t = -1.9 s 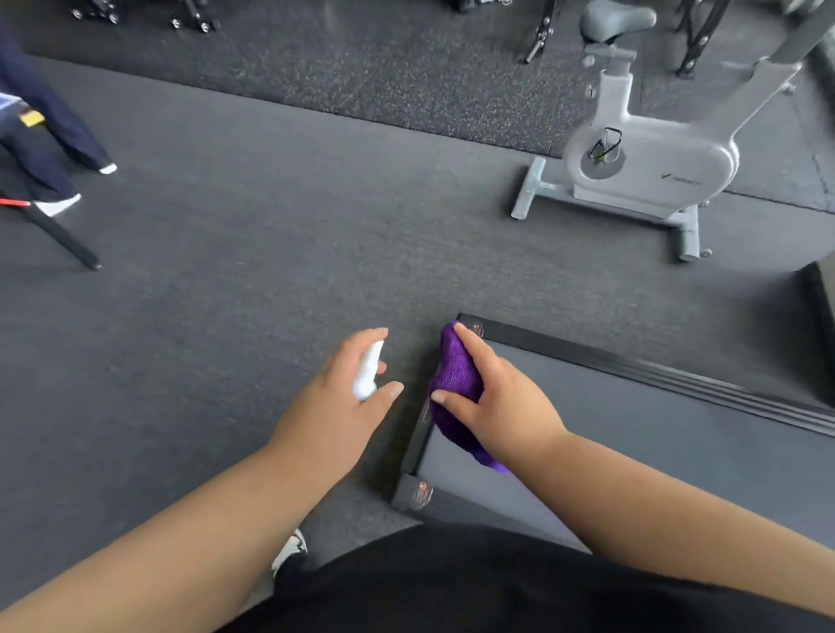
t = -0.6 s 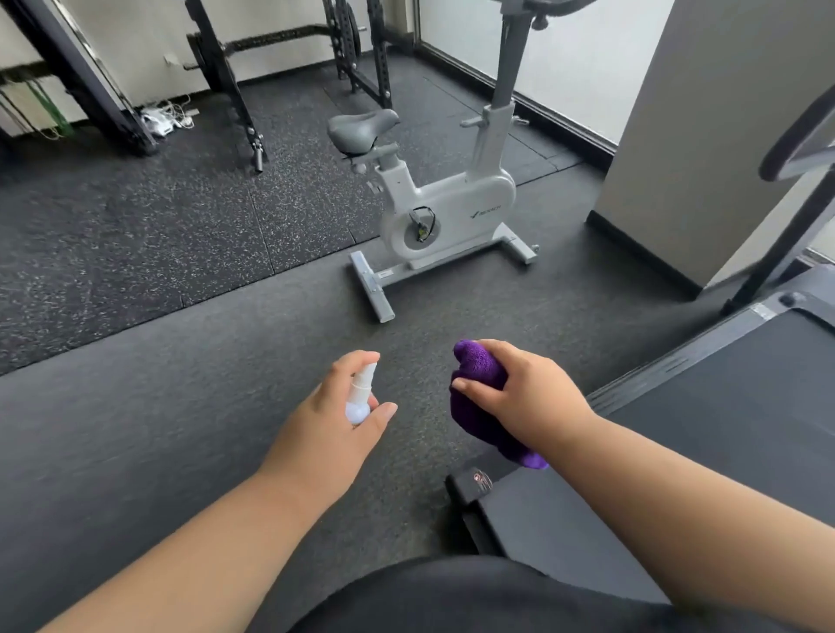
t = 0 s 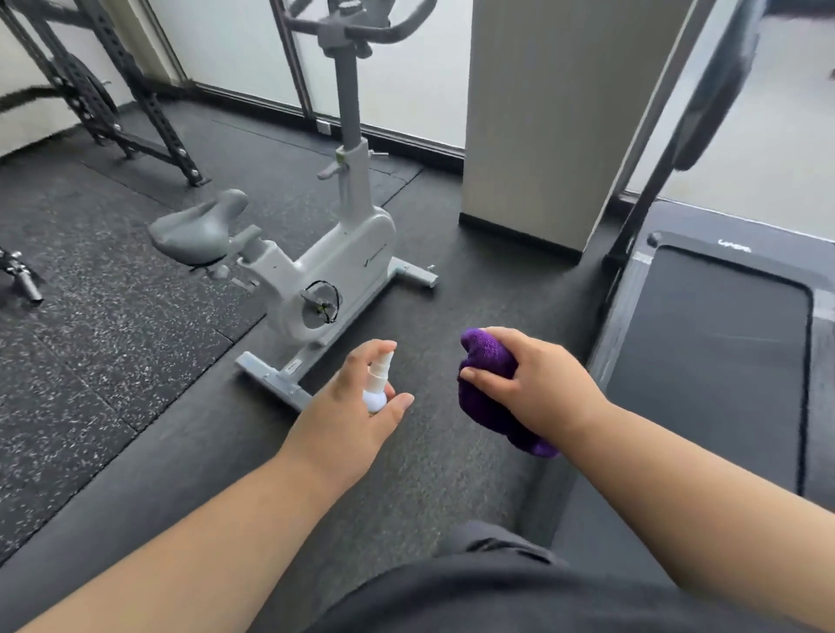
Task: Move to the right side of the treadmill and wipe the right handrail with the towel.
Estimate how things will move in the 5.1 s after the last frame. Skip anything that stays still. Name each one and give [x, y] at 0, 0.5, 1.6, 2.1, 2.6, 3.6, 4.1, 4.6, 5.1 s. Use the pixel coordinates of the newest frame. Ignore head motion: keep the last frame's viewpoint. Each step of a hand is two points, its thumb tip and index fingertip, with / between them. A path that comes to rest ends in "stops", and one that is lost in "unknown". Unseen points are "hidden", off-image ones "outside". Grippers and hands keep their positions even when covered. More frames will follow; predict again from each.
small white spray bottle: [374, 394] [438, 205] [632, 27] [709, 29] [690, 32] [669, 5] [663, 2] outside outside
purple towel: [494, 392] [525, 229] [645, 46] [727, 48] [719, 63] [734, 29] [746, 20] stops
left hand: [406, 400]/[395, 348] [456, 226]/[462, 178] [637, 38]/[663, 13] [725, 37]/[745, 4] [704, 43]/[718, 4] [679, 8]/outside [670, 4]/outside [683, 4]/outside [697, 4]/outside
right hand: [466, 372]/[475, 332] [510, 208]/[522, 196] [653, 21]/[684, 27] [720, 33]/[785, 21] [720, 40]/[768, 15] [725, 17]/[753, 19] [732, 8]/[775, 2] [733, 15]/[764, 10] [731, 13]/[764, 9]

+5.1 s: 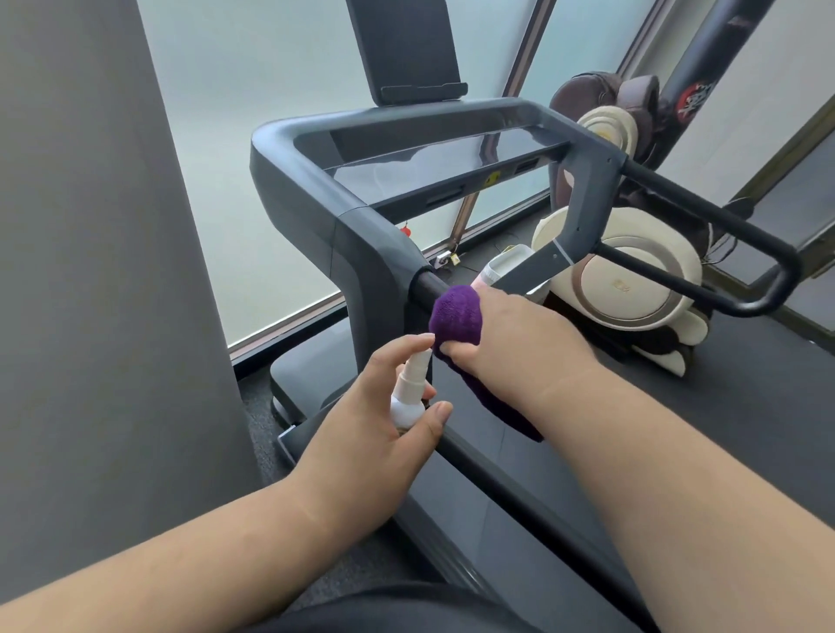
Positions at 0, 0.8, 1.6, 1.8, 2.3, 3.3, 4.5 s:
small white spray bottle: [408, 402] [473, 479] outside outside outside outside [490, 572]
purple towel: [472, 346] [446, 317] [714, 546] [795, 621] outside outside [604, 426]
left hand: [445, 413]/[432, 342] [515, 494]/[510, 414] outside/[798, 598] outside outside outside [522, 564]/[506, 497]
right hand: [439, 338]/[474, 310] [422, 313]/[462, 287] [687, 539]/[706, 492] [771, 602]/[773, 535] outside/[801, 602] outside [542, 426]/[594, 392]

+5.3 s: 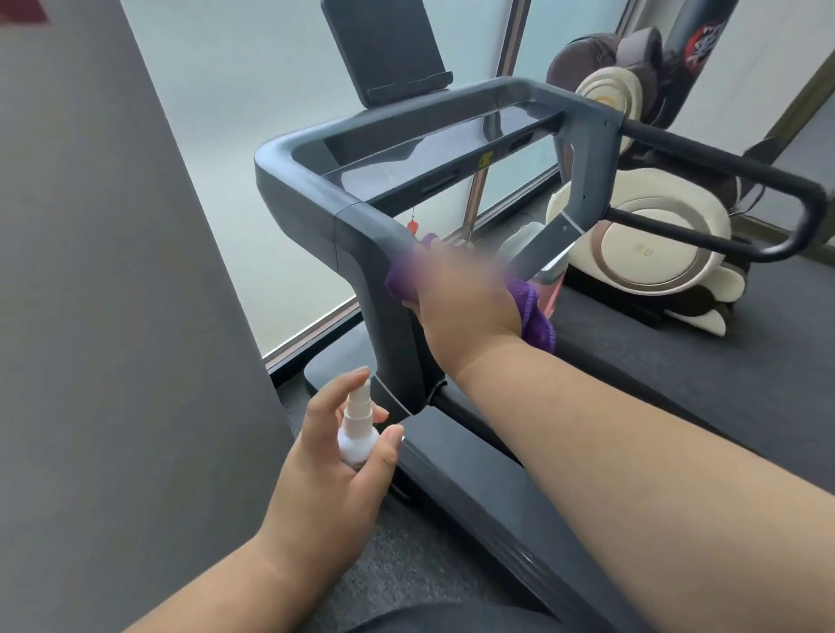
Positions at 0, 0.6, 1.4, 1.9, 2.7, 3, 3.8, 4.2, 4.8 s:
small white spray bottle: [357, 436] [371, 354] [476, 322] [595, 393] [788, 546] outside outside outside outside
purple towel: [476, 294] [434, 441] [446, 481] [534, 534] outside outside [793, 508] [688, 444] outside
left hand: [397, 440]/[369, 378] [409, 355]/[392, 298] [496, 325]/[502, 283] [619, 404]/[632, 354] [802, 547]/outside outside outside outside outside
right hand: [418, 288]/[426, 241] [427, 462]/[423, 406] [429, 501]/[435, 435] [523, 561]/[507, 476] outside outside [762, 501]/[754, 446] [659, 444]/[672, 397] [827, 588]/outside

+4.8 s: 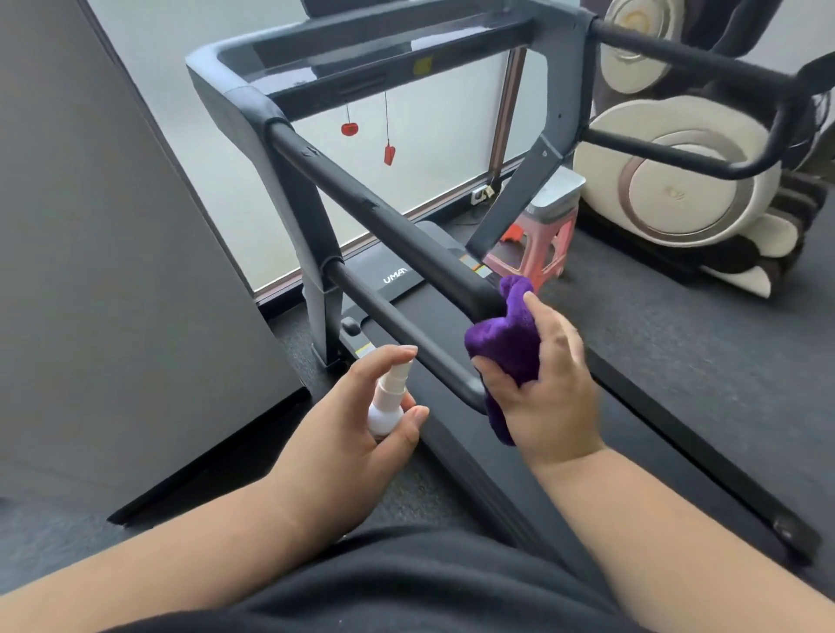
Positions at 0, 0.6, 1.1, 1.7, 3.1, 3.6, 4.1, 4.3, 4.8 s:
small white spray bottle: [385, 410] [431, 410] [433, 388] [336, 300] [195, 210] [186, 209] [183, 211] [181, 207] [184, 201]
purple towel: [509, 350] [477, 297] [517, 369] [426, 240] [311, 151] [316, 154] [311, 153] [309, 152] [295, 150]
left hand: [424, 415]/[418, 358] [465, 414]/[467, 354] [465, 398]/[467, 337] [371, 308]/[361, 250] [217, 216]/[216, 175] [210, 215]/[206, 172] [206, 216]/[204, 175] [204, 213]/[202, 172] [209, 208]/[202, 166]
right hand: [480, 360]/[529, 298] [461, 303]/[495, 246] [488, 371]/[535, 318] [370, 243]/[403, 178] [276, 153]/[278, 103] [284, 145]/[281, 98] [257, 146]/[288, 96] [259, 150]/[282, 104] [260, 143]/[310, 133]

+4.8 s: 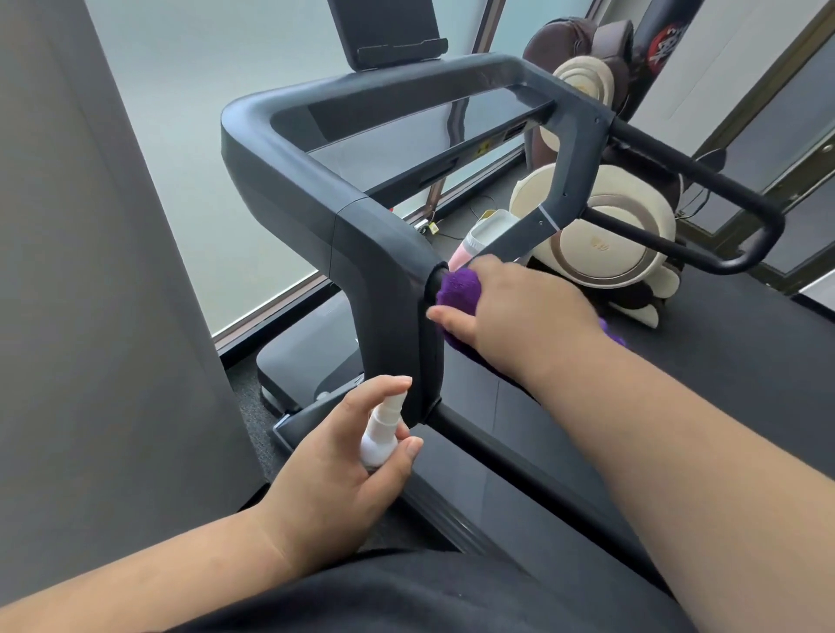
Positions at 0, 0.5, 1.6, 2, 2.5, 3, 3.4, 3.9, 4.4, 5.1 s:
small white spray bottle: [378, 441] [438, 470] outside outside outside outside outside outside [387, 514] [391, 479]
purple towel: [476, 313] [515, 334] outside outside outside outside outside [757, 524] [521, 369] [496, 448]
left hand: [415, 444]/[409, 382] [471, 473]/[472, 410] outside outside outside outside outside outside/[729, 600] [421, 514]/[427, 446] [427, 489]/[437, 425]
right hand: [431, 305]/[480, 283] [450, 295]/[481, 305] [795, 569]/[772, 522] outside/[832, 554] outside outside/[768, 581] outside [696, 529]/[678, 458] [460, 379]/[464, 318] [479, 451]/[508, 389]

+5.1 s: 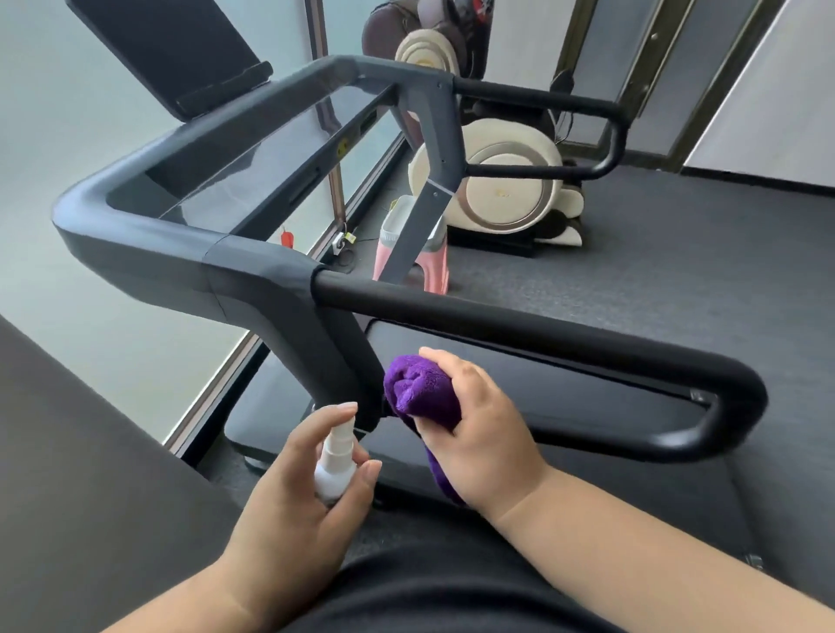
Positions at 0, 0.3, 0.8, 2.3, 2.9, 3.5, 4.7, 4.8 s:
small white spray bottle: [334, 472] [416, 461] [455, 464] [515, 452] [701, 473] [716, 509] [440, 452] [430, 452]
purple towel: [425, 405] [539, 409] [643, 323] [568, 345] [749, 394] [735, 522] [617, 436] [610, 437]
left hand: [375, 467]/[356, 407] [450, 472]/[446, 404] [487, 476]/[489, 408] [546, 458]/[547, 398] [719, 484]/[718, 420] [725, 513]/[743, 453] [467, 467]/[474, 416] [454, 466]/[463, 415]
right hand: [411, 414]/[417, 351] [515, 410]/[548, 345] [612, 323]/[641, 268] [518, 353]/[526, 297] [760, 402]/[748, 351] [722, 498]/[726, 467] [587, 435]/[609, 424] [569, 439]/[596, 421]

